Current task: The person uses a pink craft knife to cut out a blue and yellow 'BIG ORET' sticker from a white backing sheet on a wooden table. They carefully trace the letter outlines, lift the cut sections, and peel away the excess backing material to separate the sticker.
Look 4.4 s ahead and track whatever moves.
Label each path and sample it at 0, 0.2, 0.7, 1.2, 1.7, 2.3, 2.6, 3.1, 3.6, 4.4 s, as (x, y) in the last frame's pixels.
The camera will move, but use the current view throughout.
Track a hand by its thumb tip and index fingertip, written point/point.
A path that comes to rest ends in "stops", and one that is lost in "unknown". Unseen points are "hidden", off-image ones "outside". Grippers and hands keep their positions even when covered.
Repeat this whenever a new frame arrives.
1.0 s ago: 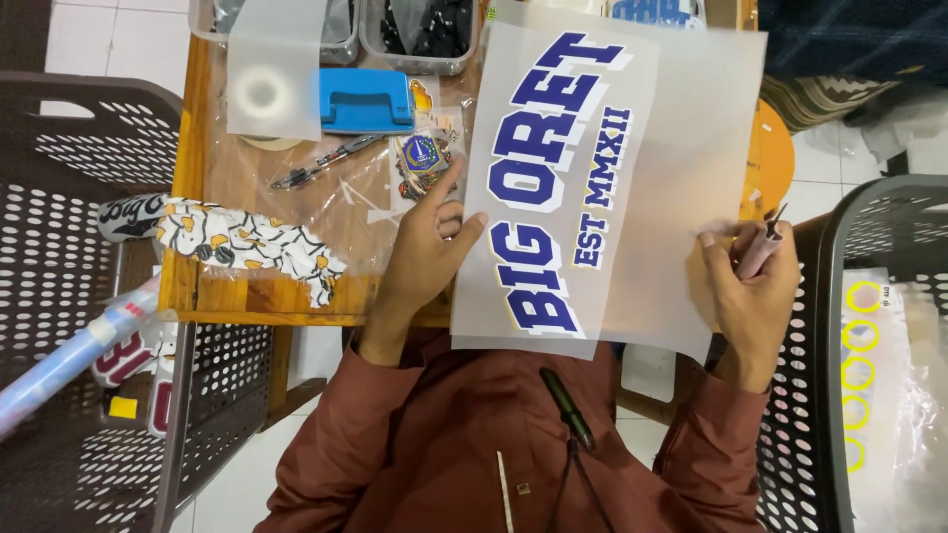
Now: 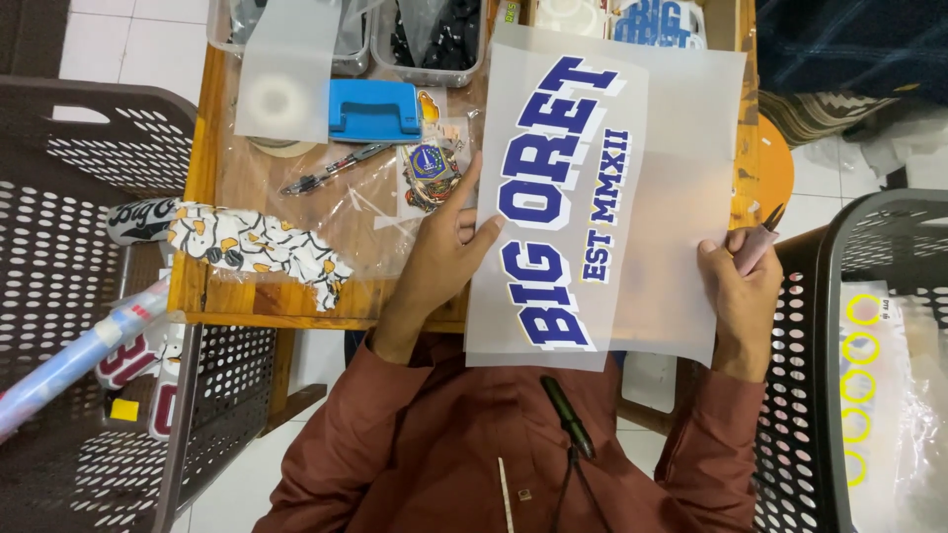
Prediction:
translucent 'BIG ORET' sticker sheet: (601, 201) (602, 201) (596, 174) (597, 175) (599, 182) (598, 187) (599, 186) (599, 186) (596, 183) (596, 176)
pink craft cutter: (757, 243) (757, 243) (761, 217) stops
left hand: (499, 218)/(474, 152) (500, 217)/(475, 153) (496, 174)/(488, 134) (497, 181)/(487, 140) (497, 196)/(470, 134) (496, 204)/(473, 137) (492, 200)/(507, 175) (512, 212)/(513, 173) (509, 206)/(509, 166) (507, 199)/(466, 131)
right hand: (709, 244)/(733, 258) (707, 244)/(737, 263) (709, 217)/(738, 238) (712, 215)/(741, 234) (714, 219)/(738, 229) (720, 217)/(742, 224) (718, 217)/(742, 225) (716, 216)/(742, 224) (718, 217)/(741, 225) (709, 219)/(736, 234)

